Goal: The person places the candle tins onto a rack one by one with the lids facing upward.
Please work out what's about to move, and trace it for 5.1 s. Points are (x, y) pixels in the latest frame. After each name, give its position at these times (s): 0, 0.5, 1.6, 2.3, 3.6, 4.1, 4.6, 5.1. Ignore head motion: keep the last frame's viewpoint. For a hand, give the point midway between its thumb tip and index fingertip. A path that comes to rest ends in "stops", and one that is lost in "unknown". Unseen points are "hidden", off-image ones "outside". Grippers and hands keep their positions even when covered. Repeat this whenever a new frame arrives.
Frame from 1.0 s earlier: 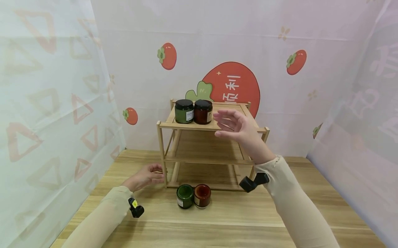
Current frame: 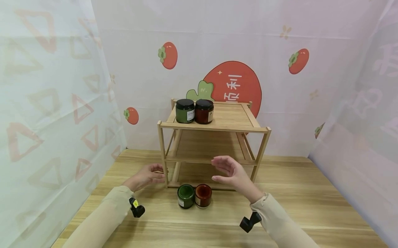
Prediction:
amber candle jar with silver lid: (203, 196) (203, 196) (203, 196) (203, 196) (204, 195) (213, 179) (216, 179) (217, 177)
right hand: (213, 170) (211, 180) (205, 197) (204, 198) (204, 198) (211, 180) (215, 176) (216, 175)

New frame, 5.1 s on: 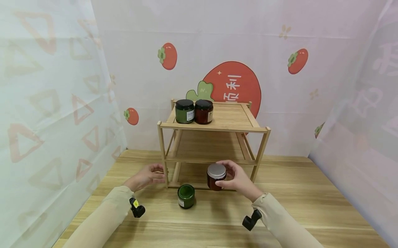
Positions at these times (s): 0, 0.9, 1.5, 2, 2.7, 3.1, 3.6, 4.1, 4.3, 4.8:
amber candle jar with silver lid: (216, 177) (222, 167) (226, 157) (228, 143) (229, 116) (227, 111) (226, 108) (225, 109) (225, 109) (223, 112)
right hand: (216, 175) (222, 164) (227, 153) (230, 139) (230, 111) (228, 105) (226, 101) (226, 102) (226, 103) (225, 106)

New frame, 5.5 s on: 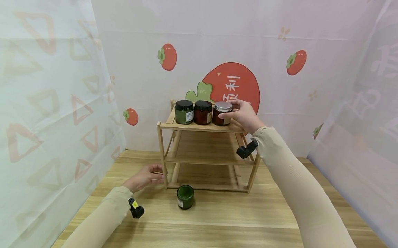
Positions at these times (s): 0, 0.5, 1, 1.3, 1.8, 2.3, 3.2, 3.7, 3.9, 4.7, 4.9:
right hand: (223, 108) (224, 107) (225, 105) (229, 98) (231, 95) (223, 114) (201, 165) (193, 180) (191, 183) (188, 192) (188, 193)

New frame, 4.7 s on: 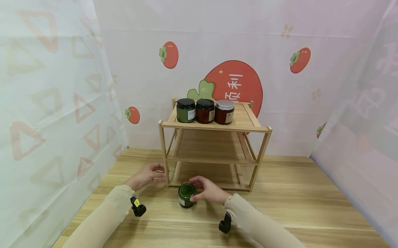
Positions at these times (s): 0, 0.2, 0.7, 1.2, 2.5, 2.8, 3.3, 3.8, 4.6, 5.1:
green candle jar with black lid: (187, 196) (187, 196) (187, 196) (187, 196) (187, 196) (187, 196) (190, 190) (201, 175) (215, 167) (222, 157)
right hand: (189, 191) (189, 192) (189, 194) (188, 196) (187, 198) (187, 199) (189, 192) (197, 174) (215, 164) (223, 154)

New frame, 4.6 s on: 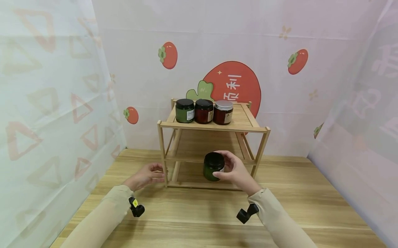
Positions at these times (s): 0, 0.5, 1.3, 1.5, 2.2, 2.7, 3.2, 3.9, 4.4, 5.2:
green candle jar with black lid: (214, 167) (221, 157) (239, 120) (243, 111) (250, 99) (249, 102) (246, 107) (243, 113) stops
right hand: (214, 164) (222, 154) (240, 117) (245, 107) (253, 95) (252, 98) (249, 104) (245, 109) stops

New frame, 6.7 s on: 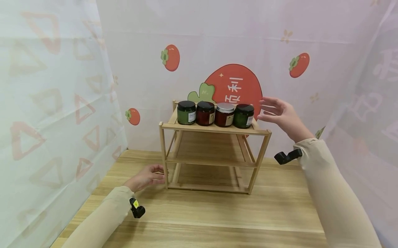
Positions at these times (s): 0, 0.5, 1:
right hand: (260, 106) (268, 118) (274, 131)

